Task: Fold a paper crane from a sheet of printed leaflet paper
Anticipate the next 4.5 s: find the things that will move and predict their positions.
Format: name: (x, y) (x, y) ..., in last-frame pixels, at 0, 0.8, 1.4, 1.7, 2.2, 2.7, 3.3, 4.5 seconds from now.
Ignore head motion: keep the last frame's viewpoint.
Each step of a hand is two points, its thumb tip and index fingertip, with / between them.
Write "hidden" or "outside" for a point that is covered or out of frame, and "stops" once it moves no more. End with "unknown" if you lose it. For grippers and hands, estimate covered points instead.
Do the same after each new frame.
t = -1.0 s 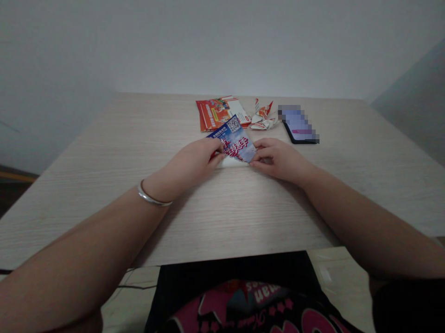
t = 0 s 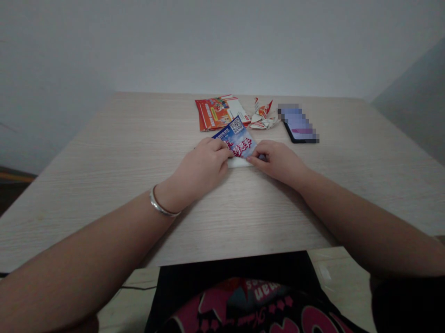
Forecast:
left hand: (228, 160)/(231, 161) (239, 178)/(241, 170) (241, 185)/(242, 166) (243, 186)/(242, 165) (240, 182)/(239, 167) (238, 176)/(241, 159) stops
right hand: (247, 159)/(253, 166) (252, 160)/(254, 155) (252, 163)/(254, 163) (252, 166)/(252, 164) (250, 165)/(248, 164) (249, 162)/(248, 161) (255, 152)/(259, 144) (254, 159)/(251, 160)

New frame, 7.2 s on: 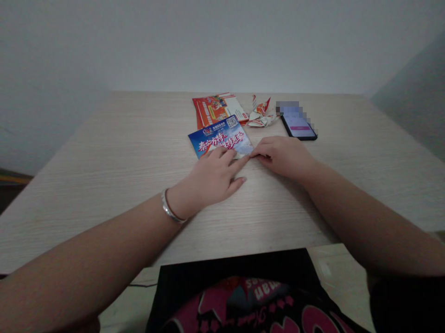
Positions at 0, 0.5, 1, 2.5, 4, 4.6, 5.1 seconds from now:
blue printed leaflet sheet: (220, 142) (221, 142) (221, 141) (224, 140) (234, 145) (238, 148) (235, 144)
left hand: (246, 180)/(247, 157) (244, 175)/(247, 158) (244, 174)/(247, 158) (238, 168)/(219, 172) (240, 154)/(232, 159) (236, 152)/(231, 159) (227, 144)/(223, 151)
right hand: (258, 156)/(250, 157) (263, 157)/(253, 160) (265, 153)/(257, 156) (265, 157)/(257, 162) (250, 158)/(248, 159) (251, 159)/(252, 160) (261, 153)/(261, 153)

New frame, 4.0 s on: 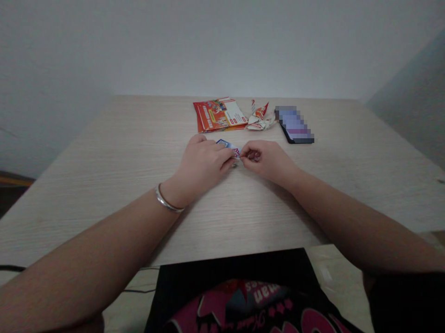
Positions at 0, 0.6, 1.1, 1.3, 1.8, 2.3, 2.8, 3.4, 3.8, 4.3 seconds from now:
left hand: (233, 158)/(226, 162) (229, 156)/(225, 162) (221, 149)/(217, 155) (215, 146)/(214, 152) (225, 150)/(223, 155) (230, 161)/(227, 164) (220, 155)/(218, 158) (210, 149)/(208, 151) (207, 147)/(205, 148) (231, 161)/(225, 161)
right hand: (243, 161)/(241, 162) (243, 162)/(244, 163) (253, 156)/(252, 157) (258, 156)/(257, 155) (246, 155)/(246, 161) (238, 164)/(239, 169) (250, 161)/(249, 167) (260, 160)/(262, 165) (260, 160)/(262, 164) (248, 161)/(246, 161)

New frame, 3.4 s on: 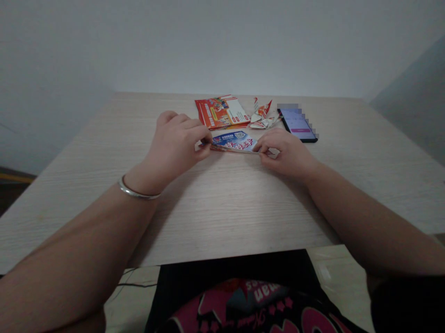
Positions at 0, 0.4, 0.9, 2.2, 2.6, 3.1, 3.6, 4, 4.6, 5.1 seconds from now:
blue printed leaflet sheet: (234, 142) (234, 143) (232, 141) (238, 149) (235, 149) (229, 152) (239, 153) (253, 157) stops
left hand: (208, 142)/(206, 145) (205, 140)/(203, 141) (230, 155)/(225, 156) (225, 149)/(225, 151) (215, 138)/(218, 147) (214, 156)/(218, 146) (221, 164)/(223, 161) (237, 173)/(235, 169) (237, 179)/(244, 169) (243, 187)/(246, 163)
right hand: (261, 155)/(264, 160) (262, 155)/(264, 159) (249, 155)/(247, 156) (257, 149)/(248, 146) (258, 151)/(250, 150) (249, 164)/(246, 166) (250, 166)/(256, 170) (255, 151)/(260, 157) (261, 153)/(263, 155) (252, 151)/(252, 151)

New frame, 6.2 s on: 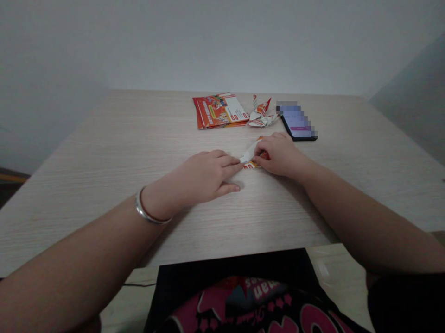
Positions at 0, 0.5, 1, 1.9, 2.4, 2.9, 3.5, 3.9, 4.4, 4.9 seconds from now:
blue printed leaflet sheet: (254, 156) (254, 156) (249, 159) (254, 158) (258, 152) (262, 148) (254, 157) stops
left hand: (242, 188)/(243, 167) (241, 189)/(239, 170) (241, 191)/(243, 166) (238, 181)/(237, 174) (233, 171)/(232, 171) (229, 172)/(229, 173) (234, 180)/(235, 173) (233, 181)/(231, 175) (233, 180)/(229, 175) unknown
right hand: (255, 158)/(256, 160) (253, 157)/(256, 160) (249, 158)/(251, 159) (252, 163)/(251, 164) (246, 167)/(247, 168) (247, 164)/(245, 168) (247, 160)/(248, 162) stops

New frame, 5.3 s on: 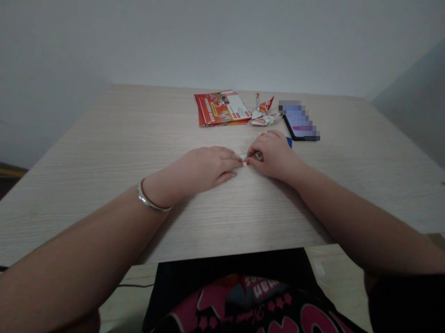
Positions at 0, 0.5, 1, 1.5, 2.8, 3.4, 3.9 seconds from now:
blue printed leaflet sheet: (257, 154) (257, 146) (255, 144) (255, 144) (253, 143) (255, 147) (255, 147)
left hand: (235, 175)/(241, 167) (242, 185)/(242, 165) (247, 193)/(247, 161) (248, 192)/(250, 161) (247, 190)/(250, 162) (238, 181)/(238, 174) (236, 177)/(233, 177)
right hand: (246, 159)/(247, 159) (255, 150)/(258, 130) (260, 143)/(262, 135) (264, 143)/(267, 149) (261, 164)/(252, 166) (267, 157)/(270, 161) (277, 155)/(278, 158)

